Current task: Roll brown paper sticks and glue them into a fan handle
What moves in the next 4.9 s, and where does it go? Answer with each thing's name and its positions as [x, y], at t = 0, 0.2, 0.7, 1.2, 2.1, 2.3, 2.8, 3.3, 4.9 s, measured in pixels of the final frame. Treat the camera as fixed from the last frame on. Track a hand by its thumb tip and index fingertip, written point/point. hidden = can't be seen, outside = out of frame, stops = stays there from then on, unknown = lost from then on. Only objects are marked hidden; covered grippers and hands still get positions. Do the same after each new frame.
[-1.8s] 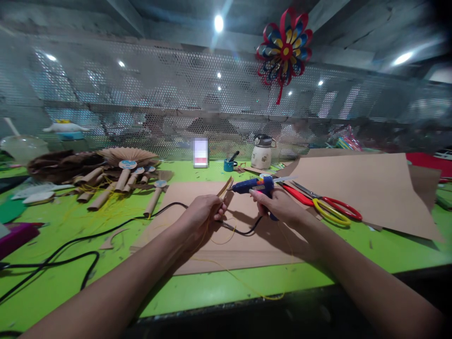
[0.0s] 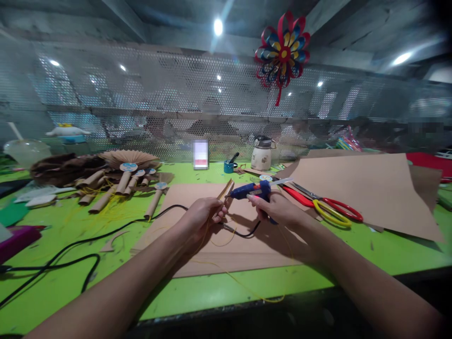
blue hot glue gun: [253, 189] [256, 184] [253, 189] [272, 173] [254, 182] [252, 180] [264, 177] stops
folded brown paper fan with yellow string: [225, 196] [225, 194] [225, 195] [224, 193] [220, 189] [225, 191] [232, 200] [234, 200] [237, 202]
left hand: [224, 204]/[226, 210] [225, 204]/[226, 209] [224, 204]/[225, 210] [223, 202]/[222, 207] [224, 201]/[219, 205] [226, 203]/[222, 209] [230, 209]/[228, 216] [230, 209]/[229, 217] [237, 202]/[231, 215]
right hand: [250, 195]/[258, 214] [251, 193]/[260, 211] [249, 196]/[259, 214] [260, 183]/[263, 189] [258, 184]/[266, 190] [252, 182]/[260, 194] [231, 186]/[237, 183] [239, 190]/[239, 187] [241, 188]/[241, 191]

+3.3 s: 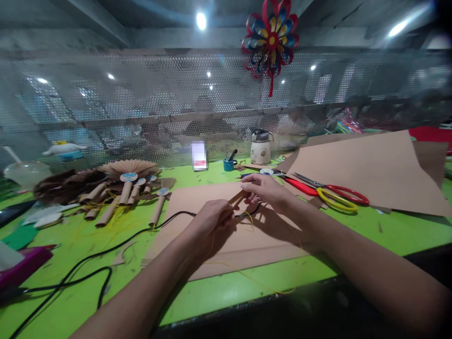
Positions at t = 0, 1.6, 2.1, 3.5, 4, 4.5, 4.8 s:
folded brown paper fan with yellow string: [237, 199] [240, 201] [241, 201] [241, 194] [234, 195] [246, 190] [243, 206]
left hand: [233, 209]/[233, 217] [239, 201]/[236, 214] [240, 203]/[236, 216] [238, 198]/[234, 214] [239, 202]/[236, 209] [237, 201]/[237, 201] [212, 178]/[212, 174]
right hand: [241, 188]/[241, 184] [243, 186]/[242, 189] [246, 188]/[243, 186] [247, 170]/[243, 179] [232, 199]/[236, 207] [242, 181]/[241, 187] [234, 203]/[235, 210]

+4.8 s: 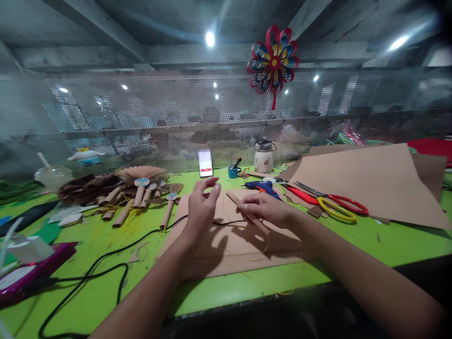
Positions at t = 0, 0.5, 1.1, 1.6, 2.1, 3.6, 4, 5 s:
folded brown paper fan with yellow string: [247, 212] [252, 216] [247, 214] [244, 200] [242, 197] [237, 203] [238, 204] [230, 189]
left hand: [220, 186]/[220, 181] [243, 215]/[242, 216] [242, 214]/[238, 217] [237, 208]/[234, 210] [237, 206]/[235, 206] [231, 204]/[228, 204] [232, 203]/[230, 201] [233, 192]/[234, 191]
right hand: [240, 209]/[240, 216] [248, 213]/[252, 221] [253, 216]/[246, 213] [258, 181]/[261, 187] [258, 183]/[254, 174] [250, 213]/[246, 209] [244, 210]/[246, 213] [237, 201]/[240, 209]

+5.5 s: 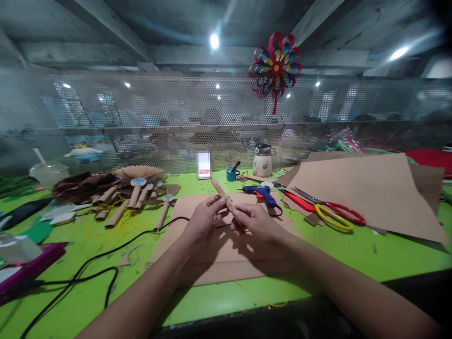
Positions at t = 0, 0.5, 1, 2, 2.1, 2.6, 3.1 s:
blue hot glue gun: [261, 191] [261, 191] [261, 191] [257, 190] [258, 176] [254, 164] [253, 181]
folded brown paper fan with yellow string: [225, 199] [223, 209] [221, 206] [214, 206] [213, 205] [211, 203] [209, 202]
left hand: [230, 198]/[229, 201] [223, 199]/[225, 199] [223, 202]/[222, 203] [213, 199]/[212, 198] [213, 198]/[212, 198] [211, 198]/[211, 197] [209, 196]/[208, 196]
right hand: [229, 211]/[230, 222] [237, 208]/[246, 223] [247, 204]/[254, 218] [259, 195]/[264, 198] [261, 190]/[263, 189] [254, 180]/[246, 184] [256, 190]/[252, 198]

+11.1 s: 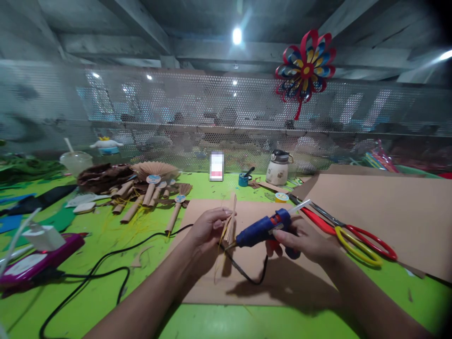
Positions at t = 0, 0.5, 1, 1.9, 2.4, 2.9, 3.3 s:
blue hot glue gun: [265, 228] [282, 191] [257, 208] [262, 214] stops
folded brown paper fan with yellow string: [230, 226] [230, 222] [235, 226] [245, 234] stops
right hand: [274, 234]/[272, 251] [279, 197]/[275, 204] [267, 217]/[262, 207] [243, 236]/[255, 253] [244, 239]/[253, 254] [244, 233]/[252, 252] [250, 226]/[249, 247]

